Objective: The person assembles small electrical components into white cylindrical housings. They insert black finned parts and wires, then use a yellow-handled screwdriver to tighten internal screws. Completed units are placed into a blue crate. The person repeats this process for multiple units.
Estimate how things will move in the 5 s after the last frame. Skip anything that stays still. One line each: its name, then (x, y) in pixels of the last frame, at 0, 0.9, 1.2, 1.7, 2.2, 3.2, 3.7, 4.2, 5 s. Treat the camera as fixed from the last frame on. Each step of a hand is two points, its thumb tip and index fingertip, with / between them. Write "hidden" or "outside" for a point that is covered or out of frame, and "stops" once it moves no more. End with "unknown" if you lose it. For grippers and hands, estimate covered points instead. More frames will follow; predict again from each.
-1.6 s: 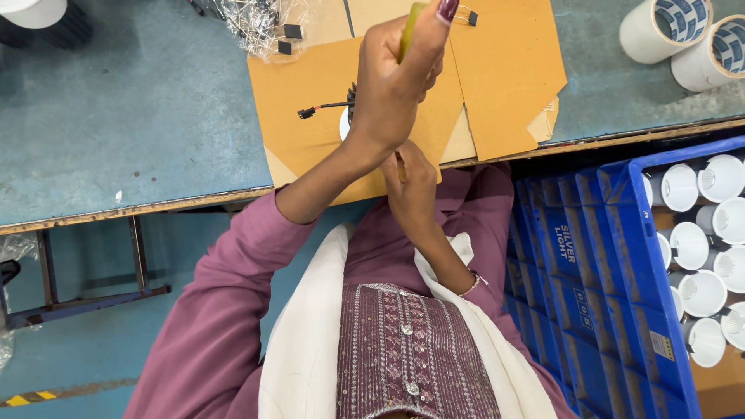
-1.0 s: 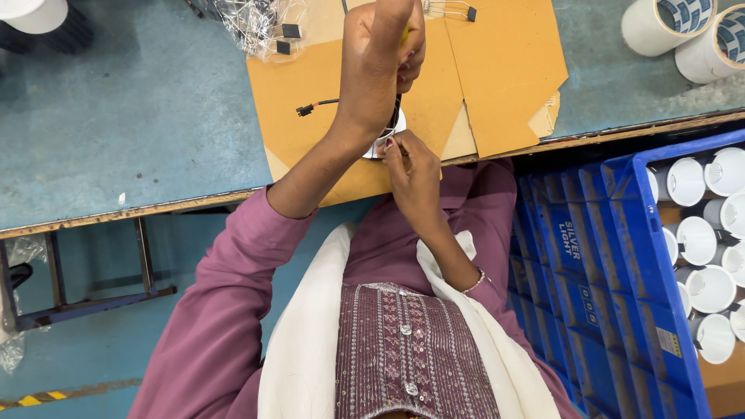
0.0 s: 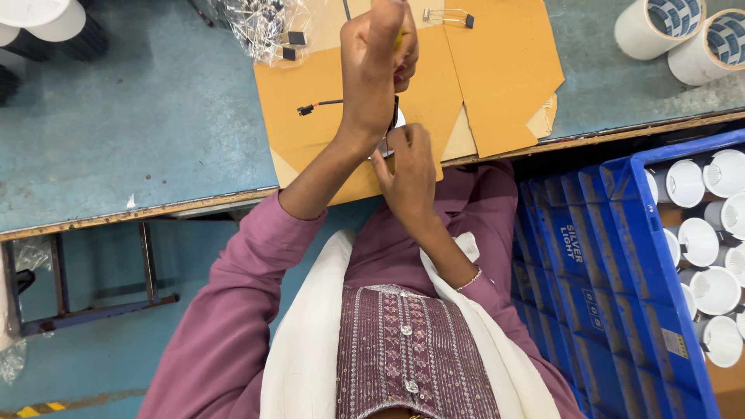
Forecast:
yellow-handled screwdriver: (398, 49) (282, 93) (271, 98) stops
white housing with black fins: (390, 123) (383, 85) (383, 85) (383, 85) (383, 85) (406, 78) (410, 79) (403, 109) (406, 114)
black-tipped wire spring clip: (451, 17) (439, 16) (497, 10) (404, 161) (402, 165) (426, 164) (435, 155) (406, 139) (407, 141)
left hand: (388, 4)/(393, 61) (341, 85)/(317, 81) (336, 103)/(315, 79) (404, 154)/(406, 151) (401, 142)/(402, 147) (418, 103)/(416, 3) (401, 93)/(427, 68) (395, 135)/(397, 95) (397, 123)/(400, 102)
right hand: (372, 153)/(391, 139) (442, 22)/(442, 11) (495, 13)/(495, 10) (416, 162)/(411, 156) (420, 160)/(417, 160) (439, 171)/(421, 168) (444, 162)/(427, 163) (415, 144)/(404, 151) (410, 151)/(400, 157)

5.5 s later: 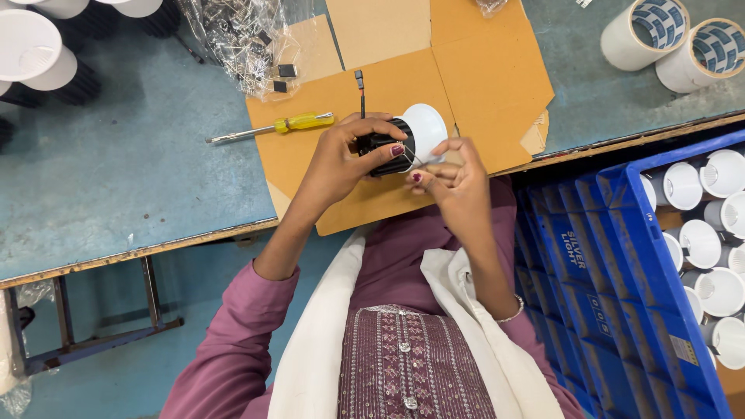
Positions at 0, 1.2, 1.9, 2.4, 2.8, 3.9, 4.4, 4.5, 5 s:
yellow-handled screwdriver: (272, 128) (272, 128) (272, 128) (272, 128) (272, 128) (387, 99) (413, 123) (413, 125) (432, 166)
white housing with black fins: (404, 140) (407, 140) (412, 136) (415, 139) (394, 139) (398, 150) (382, 165) (382, 166) (386, 181)
black-tipped wire spring clip: (418, 162) (422, 149) (422, 136) (424, 135) (412, 152) (398, 165) (386, 179) (386, 180) (397, 180)
left hand: (397, 148)/(401, 136) (407, 147)/(411, 131) (408, 136)/(412, 123) (410, 135)/(421, 127) (374, 105)/(390, 72) (366, 54)/(395, 103) (424, 75)/(395, 139) (429, 78)/(394, 141) (465, 134)/(418, 168)
right hand: (419, 170)/(428, 160) (420, 159)/(409, 117) (429, 141)/(416, 119) (430, 147)/(422, 118) (408, 160)/(418, 156) (397, 169)/(405, 175) (389, 185)/(396, 184) (389, 185)/(395, 183) (405, 191)/(405, 189)

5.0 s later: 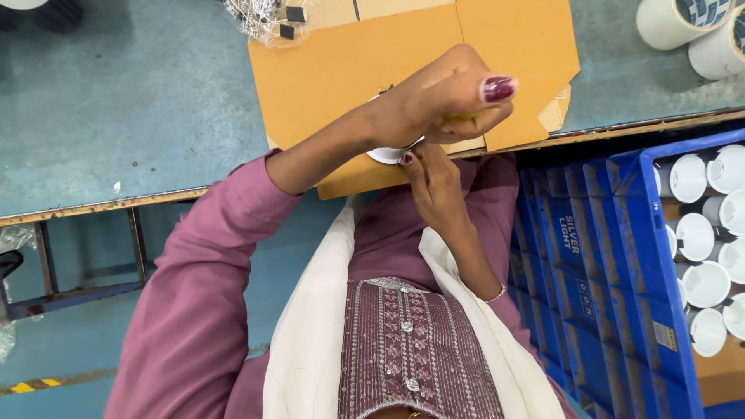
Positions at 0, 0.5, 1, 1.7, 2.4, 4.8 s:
yellow-handled screwdriver: (454, 121) (470, 86) (461, 66) (472, 85) (357, 83) (311, 35)
white housing with black fins: (390, 142) (397, 139) (399, 140) (415, 136) (681, 183) hidden
black-tipped wire spring clip: (402, 142) (413, 142) (417, 144) (419, 136) hidden hidden
left hand: (500, 83)/(432, 125) (514, 35)/(447, 100) (485, 7)/(440, 87) (489, 54)/(457, 96) (398, 109)/(393, 78) (147, 66)/(121, 53)
right hand: (410, 154)/(409, 152) (429, 141)/(419, 153) (425, 141)/(420, 156) (385, 143)/(440, 102) (730, 220)/(679, 165) (507, 69)/(502, 70)

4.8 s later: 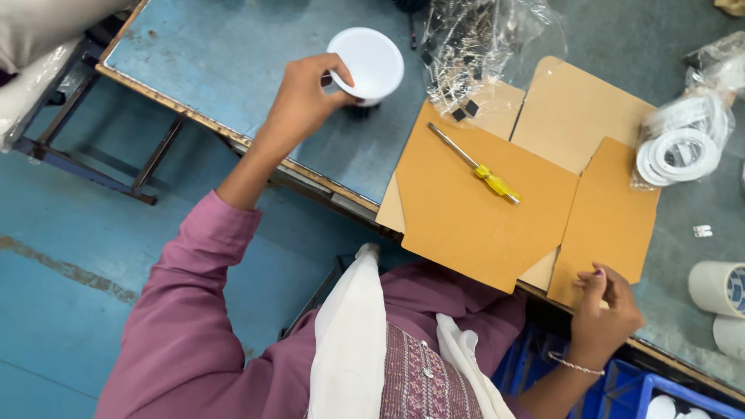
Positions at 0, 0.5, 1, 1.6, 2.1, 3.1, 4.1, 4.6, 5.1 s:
white housing with black fins: (364, 70) (369, 80) (369, 80) (369, 80) (360, 78) (442, 98) (548, 195) (571, 197) (604, 206)
white housing with black fins: hidden hidden outside (368, 18) stops
bunch of wire spring clips: (461, 102) (461, 102) (461, 102) (475, 93) (456, 82) (650, 143) (730, 169) stops
black-tipped wire spring clip: hidden hidden hidden hidden hidden hidden (637, 175) (689, 198) (592, 223)
right hand: (600, 272)/(594, 269) (621, 306)/(614, 299) (630, 294)/(622, 287) (476, 78)/(479, 53) (431, 90)/(436, 46) (610, 133)/(608, 134) (645, 175)/(639, 170) (688, 187)/(693, 181) (590, 252)/(588, 245)

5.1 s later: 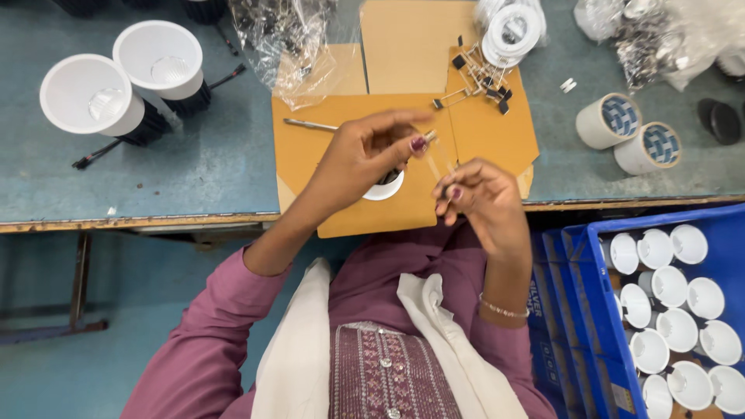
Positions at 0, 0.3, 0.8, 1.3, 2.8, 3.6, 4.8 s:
white housing with black fins: (383, 177) (383, 177) (383, 177) (383, 177) (391, 161) (398, 165) (421, 166)
black-tipped wire spring clip: (440, 163) (414, 216) (405, 208) (419, 205) (387, 193) (388, 199) (416, 178)
left hand: (412, 145)/(423, 128) (407, 207)/(409, 199) (391, 205)/(391, 202) (412, 189)/(402, 135) (381, 170)/(384, 159) (385, 180)/(383, 168) (400, 175)/(407, 161)
right hand: (455, 188)/(452, 182) (416, 216)/(411, 214) (416, 205)/(409, 203) (418, 218)/(408, 204) (387, 200)/(373, 210) (387, 203)/(369, 212) (413, 184)/(406, 156)

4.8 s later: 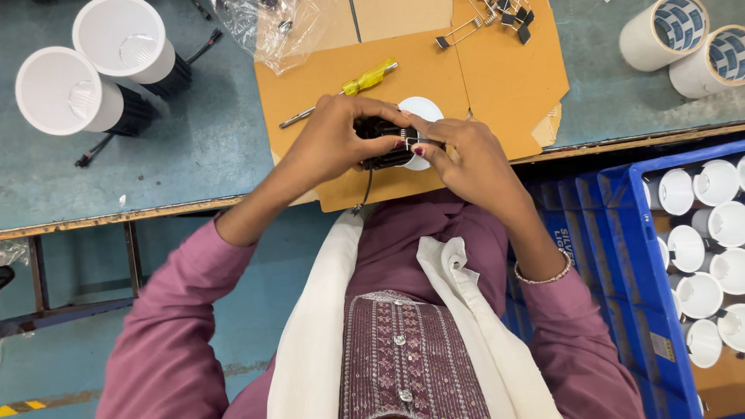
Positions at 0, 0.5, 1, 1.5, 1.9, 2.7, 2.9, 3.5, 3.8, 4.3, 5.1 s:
yellow-handled screwdriver: (342, 92) (342, 92) (342, 92) (350, 78) (283, 52) (412, 62) (436, 83) (456, 83) (456, 65) (452, 61) (458, 66)
black-tipped wire spring clip: (419, 141) (418, 141) (422, 132) (418, 161) (410, 147) (406, 149) (405, 152) (402, 154) (412, 148) (414, 147) (418, 147)
left hand: (398, 140)/(405, 123) (405, 136)/(412, 121) (404, 128)/(418, 104) (365, 78)/(351, 57) outside/(243, 45) (398, 26)/(414, 74) (434, 47)/(442, 93) (475, 43)/(446, 94) (460, 21)/(443, 77) (453, 12)/(440, 73) (464, 24)/(443, 82)
right hand: (417, 149)/(405, 116) (424, 143)/(411, 121) (430, 142)/(422, 113) (414, 161)/(427, 158) (409, 153)/(416, 157) (404, 153)/(414, 157) (405, 154)/(414, 157) (406, 154)/(409, 157) (423, 144)/(419, 157) (422, 143)/(427, 151) (431, 139)/(434, 150)

